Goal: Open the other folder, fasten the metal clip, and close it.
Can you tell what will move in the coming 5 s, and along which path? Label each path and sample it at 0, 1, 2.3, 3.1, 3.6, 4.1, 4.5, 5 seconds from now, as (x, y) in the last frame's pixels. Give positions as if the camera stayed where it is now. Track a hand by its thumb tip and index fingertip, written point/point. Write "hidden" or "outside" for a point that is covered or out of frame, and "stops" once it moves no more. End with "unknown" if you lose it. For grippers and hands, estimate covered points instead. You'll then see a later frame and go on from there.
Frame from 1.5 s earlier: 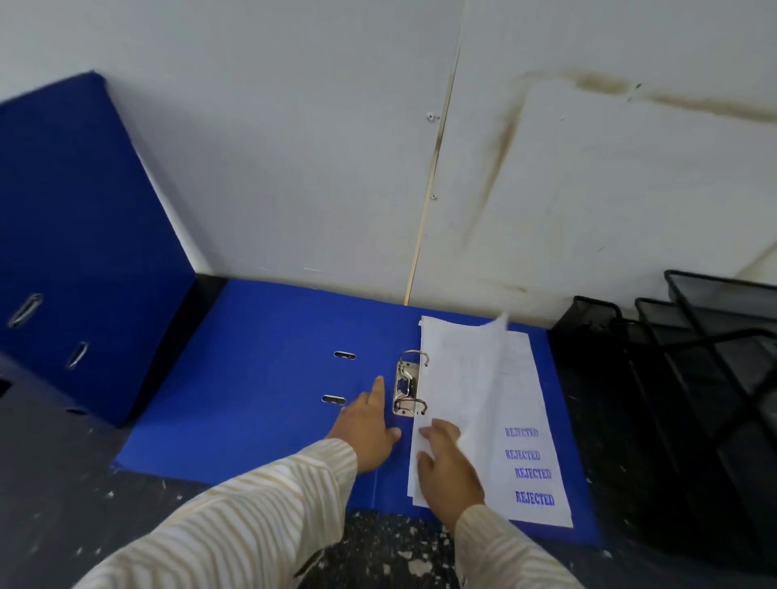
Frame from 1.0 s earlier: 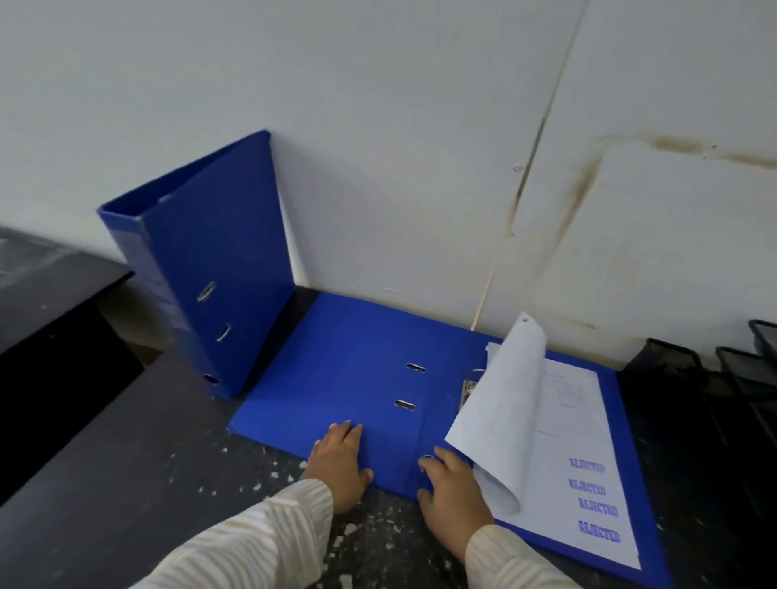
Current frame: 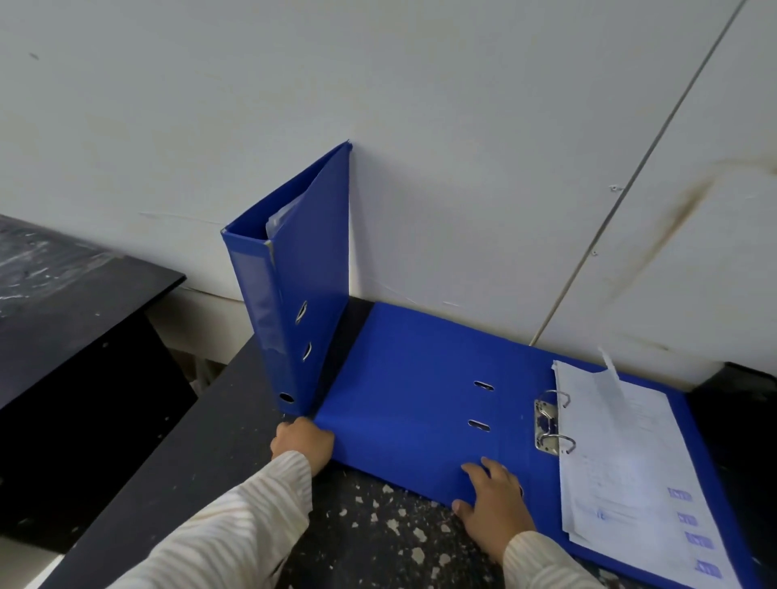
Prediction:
blue lever-arch binder with white spine label: (522, 435) (571, 437) (595, 460) (588, 464) (596, 467) (592, 470) stops
left hand: (322, 432)/(313, 431) (547, 462)/(532, 391) (528, 528)/(573, 471) (562, 492)/(533, 436) (548, 410)/(531, 397) (540, 378)/(527, 383) stops
right hand: (452, 491)/(462, 457) (601, 527)/(602, 495) outside/(760, 571) (646, 497)/(636, 470) (573, 425)/(567, 405) (563, 404)/(555, 387) (561, 409)/(554, 388) (563, 434)/(562, 404)

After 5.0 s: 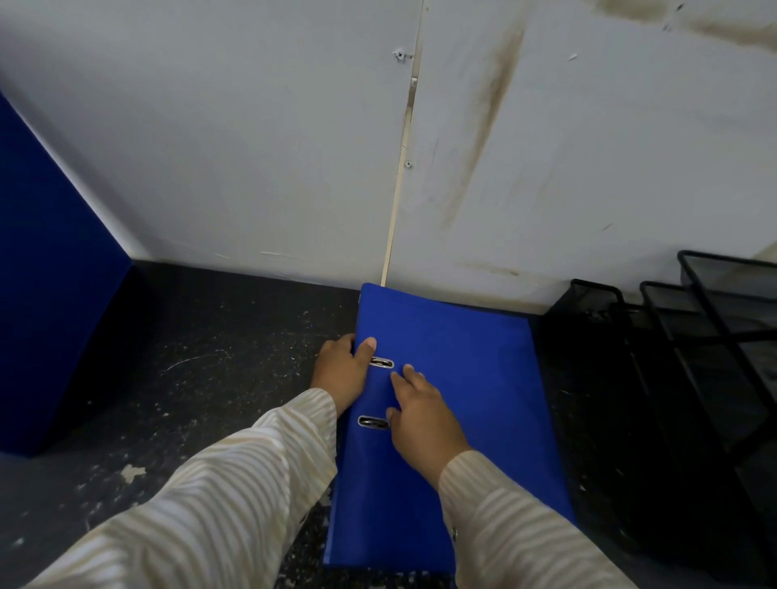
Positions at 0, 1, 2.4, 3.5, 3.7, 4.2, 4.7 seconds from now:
left hand: (370, 336)/(367, 342) (384, 409)/(375, 359) (381, 420)/(375, 343) (387, 356)/(360, 324) (387, 356)/(360, 324) (383, 353)/(355, 326) (379, 379)/(353, 339)
right hand: (389, 401)/(395, 363) (389, 441)/(396, 381) (387, 440)/(397, 363) (387, 438)/(399, 361) (387, 438)/(398, 361) (387, 437)/(397, 365) (399, 438)/(396, 392)

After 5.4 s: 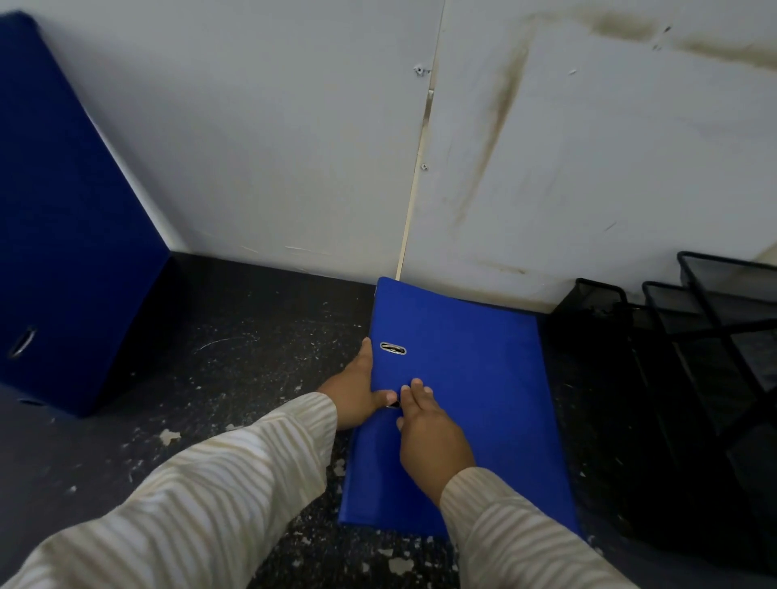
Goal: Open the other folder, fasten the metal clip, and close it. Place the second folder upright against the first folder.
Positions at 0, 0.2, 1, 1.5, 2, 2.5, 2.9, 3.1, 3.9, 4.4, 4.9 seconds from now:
blue lever-arch binder with white spine label: (461, 398) (462, 398) (460, 398) (459, 396) (456, 398) (459, 400) (462, 402) (466, 401) (437, 364) (512, 406) (483, 396)
left hand: (397, 392)/(365, 333) (390, 396)/(363, 332) (392, 395)/(364, 334) (393, 398)/(386, 329) (395, 399)/(390, 336) (396, 397)/(366, 335) (393, 378)/(395, 379) (399, 371)/(404, 374) (386, 406)/(359, 339) (488, 497)/(480, 419) (492, 503)/(468, 405)
right hand: (401, 413)/(404, 376) (401, 412)/(405, 375) (401, 412)/(405, 375) (409, 380)/(411, 344) (405, 382)/(410, 347) (403, 409)/(420, 372) (394, 420)/(425, 388) (390, 419)/(428, 386) (349, 456)/(418, 354) (443, 506)/(469, 422) (441, 506)/(484, 395)

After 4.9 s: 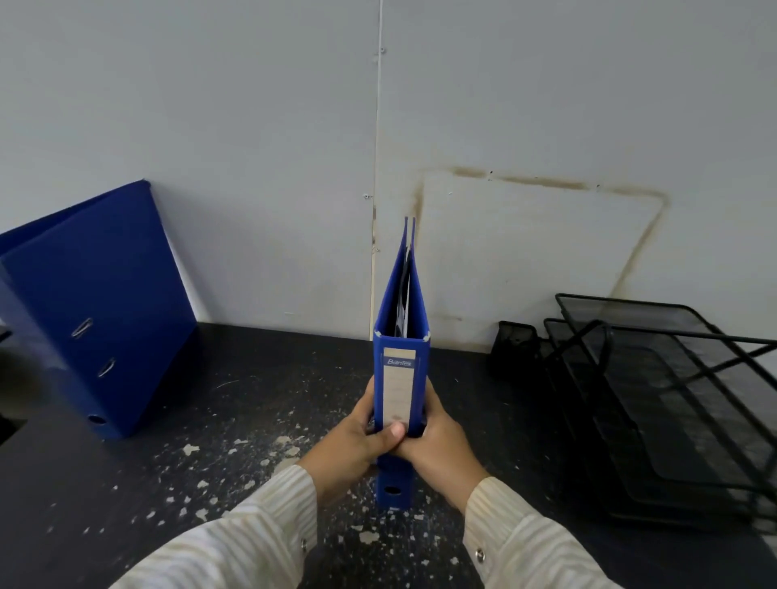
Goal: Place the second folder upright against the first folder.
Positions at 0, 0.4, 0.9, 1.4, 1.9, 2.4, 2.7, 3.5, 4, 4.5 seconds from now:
blue lever-arch binder with white spine label: (401, 364) (358, 363) (165, 337) (117, 334) (59, 331) (40, 328) (42, 318) stops
blue lever-arch binder with plain spine: (100, 304) (100, 304) (100, 304) (100, 304) (100, 304) (127, 323) stops
left hand: (407, 426)/(396, 376) (362, 415)/(349, 367) (165, 392)/(164, 347) (108, 377)/(103, 332) outside (8, 282)/(16, 260) (9, 280)/(12, 262) (25, 284)/(1, 267) (25, 284)/(1, 270) (27, 285)/(11, 261)
right hand: (378, 433)/(403, 367) (338, 428)/(356, 359) (137, 406)/(167, 334) (91, 390)/(126, 331) (76, 325)/(63, 285) (48, 311)/(48, 297) (46, 300)/(46, 284) (44, 293)/(44, 275) stops

